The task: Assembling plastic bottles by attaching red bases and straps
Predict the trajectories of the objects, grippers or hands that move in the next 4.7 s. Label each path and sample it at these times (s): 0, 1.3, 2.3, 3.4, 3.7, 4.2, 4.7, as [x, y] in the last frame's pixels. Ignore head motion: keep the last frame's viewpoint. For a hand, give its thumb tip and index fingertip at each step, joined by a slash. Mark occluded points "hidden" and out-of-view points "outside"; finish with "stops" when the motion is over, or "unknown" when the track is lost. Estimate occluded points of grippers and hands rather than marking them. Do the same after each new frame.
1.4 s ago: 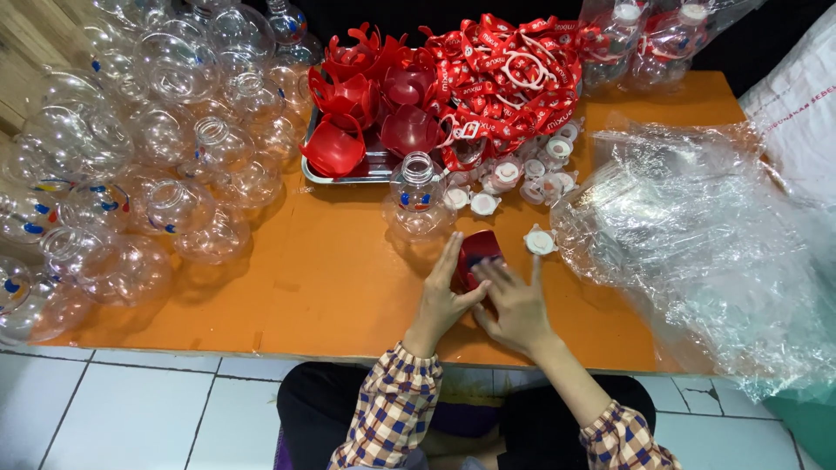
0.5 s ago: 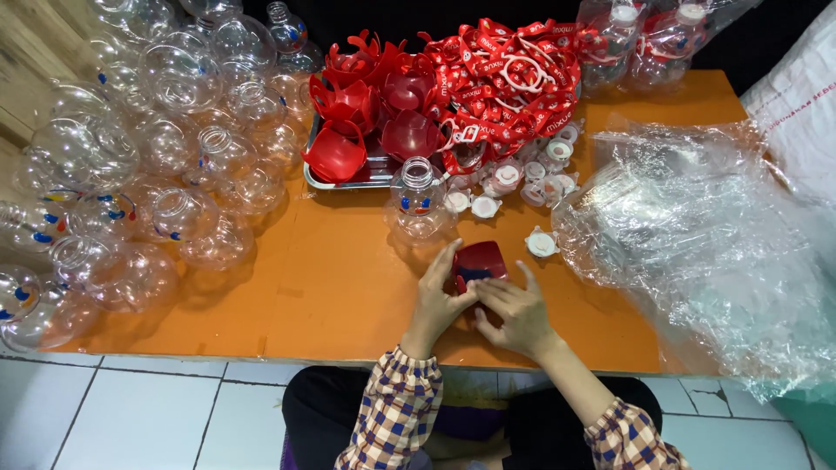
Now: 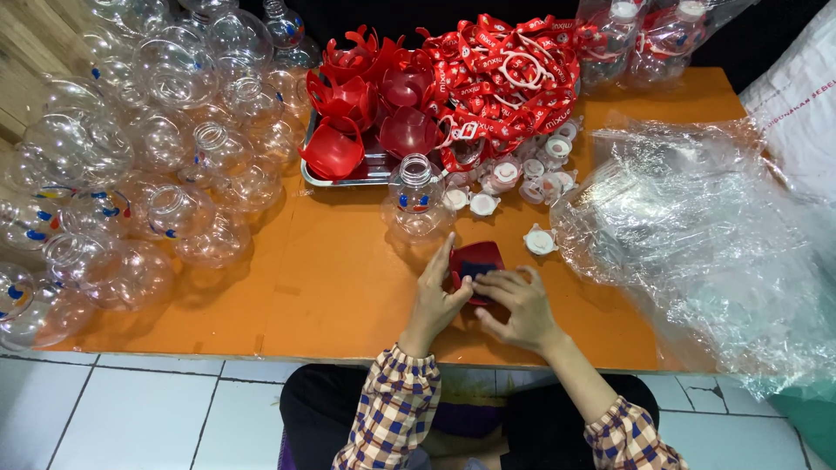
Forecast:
left hand: [469, 281]/[452, 235] [500, 307]/[458, 233] [495, 305]/[464, 237] [481, 299]/[451, 236] stops
right hand: [475, 312]/[473, 289] [484, 306]/[477, 277] [486, 316]/[487, 275] [474, 301]/[473, 267] [468, 306]/[456, 259] [472, 302]/[471, 266] [471, 305]/[473, 266]

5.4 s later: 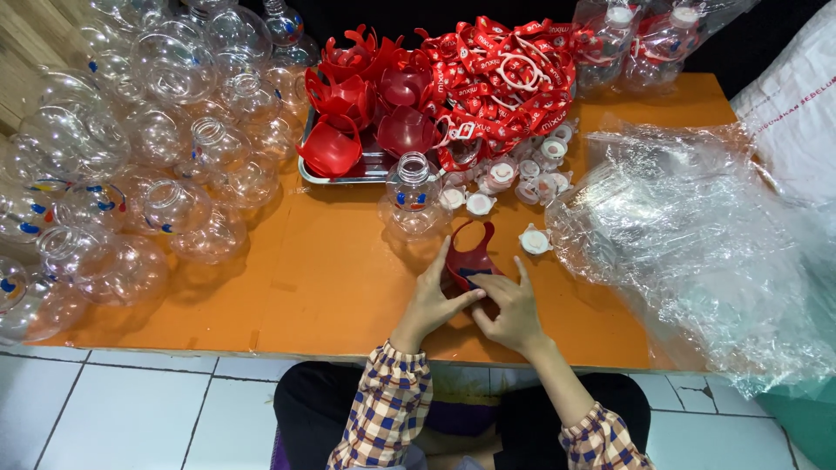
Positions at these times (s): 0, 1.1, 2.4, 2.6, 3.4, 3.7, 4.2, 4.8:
dark blue cloth: [475, 274] [481, 291] [475, 244] [494, 239] [502, 238] [468, 255] [496, 246] [507, 251]
left hand: [483, 293]/[447, 233] [476, 284]/[448, 238] [469, 277]/[469, 267] [474, 278]/[470, 259] [477, 282]/[473, 263] [471, 281]/[474, 279] [467, 276]/[465, 253] [463, 272]/[463, 248]
right hand: [473, 304]/[469, 280] [471, 298]/[472, 286] [473, 258]/[464, 237] [499, 241]/[488, 224] [506, 243]/[496, 224] [455, 275]/[447, 255] [498, 259]/[491, 234] [514, 260]/[502, 236]

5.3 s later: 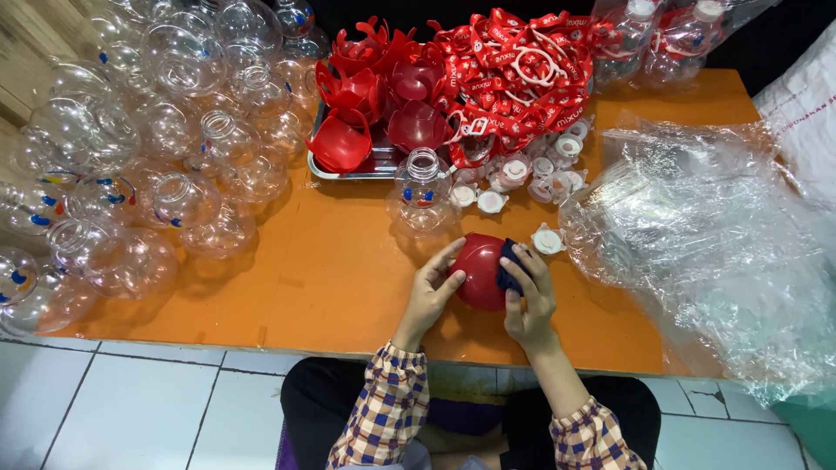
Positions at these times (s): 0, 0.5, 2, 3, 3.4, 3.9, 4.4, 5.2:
dark blue cloth: [511, 268] [473, 277] [505, 254] [473, 266] [503, 253] [505, 239] [471, 267] [487, 253]
left hand: [468, 271]/[464, 232] [456, 261]/[450, 232] [460, 264]/[459, 235] [472, 297]/[454, 236] [481, 293]/[465, 240] [479, 290]/[471, 242] [452, 279]/[455, 233] [465, 288]/[465, 242]
right hand: [513, 288]/[503, 259] [465, 300]/[453, 280] [511, 263]/[498, 242] [465, 286]/[454, 265] [505, 259]/[497, 237] [505, 237]/[491, 230] [466, 290]/[453, 266] [486, 265]/[482, 239]

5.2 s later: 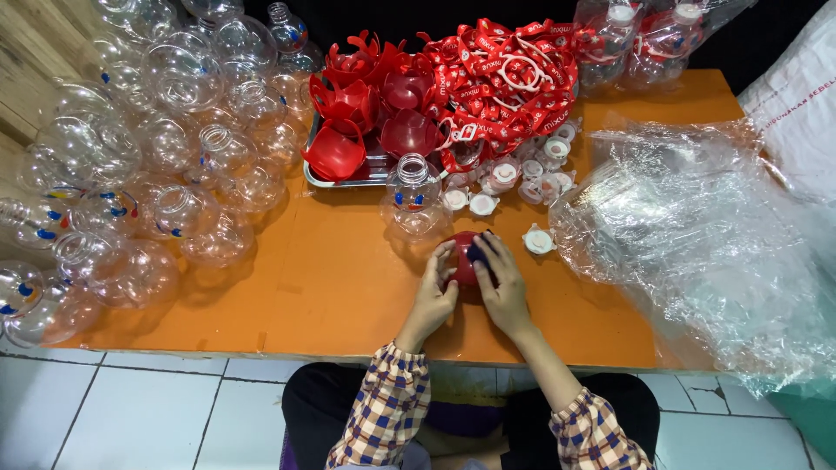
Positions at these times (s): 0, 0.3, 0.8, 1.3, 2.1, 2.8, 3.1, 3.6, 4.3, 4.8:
red plastic bottle base: [468, 260] [471, 257] [459, 265] [462, 255] [478, 251] [486, 268] [482, 282] [470, 287] [470, 258] [453, 260]
dark blue cloth: [478, 253] [469, 264] [477, 262] [484, 260] [477, 272] [481, 271] [505, 256] [500, 270] [506, 276] [518, 274]
left hand: [459, 288]/[456, 243] [456, 285]/[457, 238] [461, 271]/[456, 244] [448, 262]/[440, 236] [465, 281]/[452, 272] [466, 296]/[460, 284] [471, 296]/[460, 290] [453, 290]/[446, 278] [486, 292]/[441, 238] [478, 288]/[426, 234]
right hand: [478, 265]/[473, 239] [461, 285]/[450, 261] [471, 280]/[467, 254] [479, 278]/[475, 252] [464, 298]/[452, 268] [475, 290]/[462, 264] [509, 263]/[497, 248] [480, 272]/[481, 269] [483, 262]/[476, 256] [512, 266]/[514, 252]

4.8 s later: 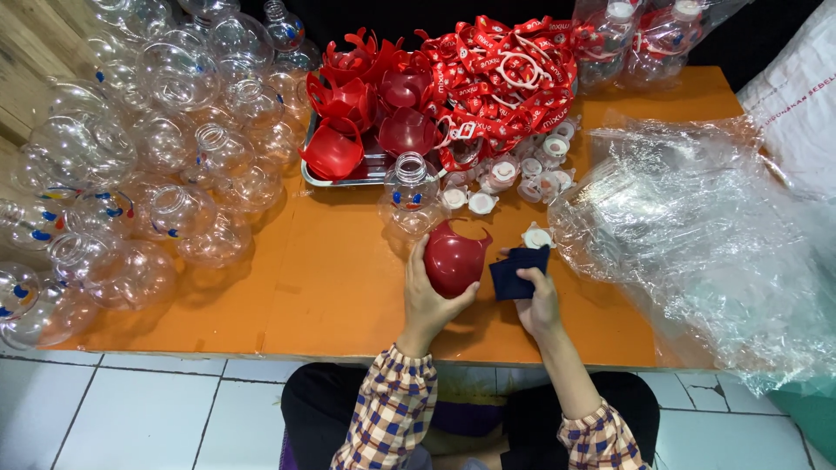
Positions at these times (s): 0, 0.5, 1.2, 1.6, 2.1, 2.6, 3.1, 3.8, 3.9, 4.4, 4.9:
dark blue cloth: [519, 273] [522, 274] [485, 280] [479, 284] [477, 287] [466, 287] [475, 287] [474, 284] [474, 287] [486, 275] [480, 267]
left hand: [479, 288]/[426, 234] [492, 297]/[464, 248] [462, 281]/[457, 277] [483, 295]/[472, 270] [477, 288]/[472, 278] [477, 293]/[465, 281] [470, 288]/[468, 278] [482, 294]/[475, 278] [481, 295]/[473, 280] [484, 296]/[473, 266] [474, 293]/[467, 261]
right hand: [512, 265]/[515, 251] [511, 272]/[535, 255] [498, 291]/[494, 253] [492, 292]/[488, 252] [491, 280]/[514, 239] [467, 299]/[470, 274] [481, 293]/[488, 276] [492, 290]/[494, 263] [484, 297]/[491, 267] [507, 275]/[501, 262] [486, 297]/[490, 263]

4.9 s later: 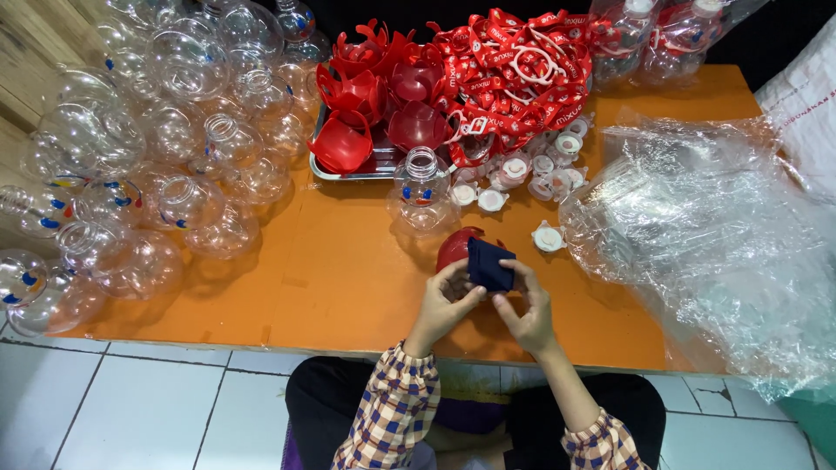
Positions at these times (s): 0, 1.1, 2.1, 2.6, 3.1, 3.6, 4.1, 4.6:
red plastic bottle base: [461, 251] [461, 251] [461, 251] [461, 251] [461, 251] [461, 251] [461, 251] [479, 268]
dark blue cloth: [490, 265] [494, 272] [494, 268] [496, 278] [493, 290] [478, 288] [514, 283] [537, 269]
left hand: [483, 291]/[477, 259] [469, 282]/[471, 270] [476, 276]/[461, 260] [484, 283]/[472, 286] [484, 284]/[485, 280] [474, 276]/[476, 270] [483, 285]/[470, 263] [501, 298]/[447, 238]
right hand: [495, 296]/[501, 261] [524, 279]/[518, 274] [528, 273]/[521, 269] [501, 286]/[515, 261] [495, 290]/[493, 274] [500, 301]/[474, 284] [510, 281]/[514, 268] [530, 273]/[537, 253]

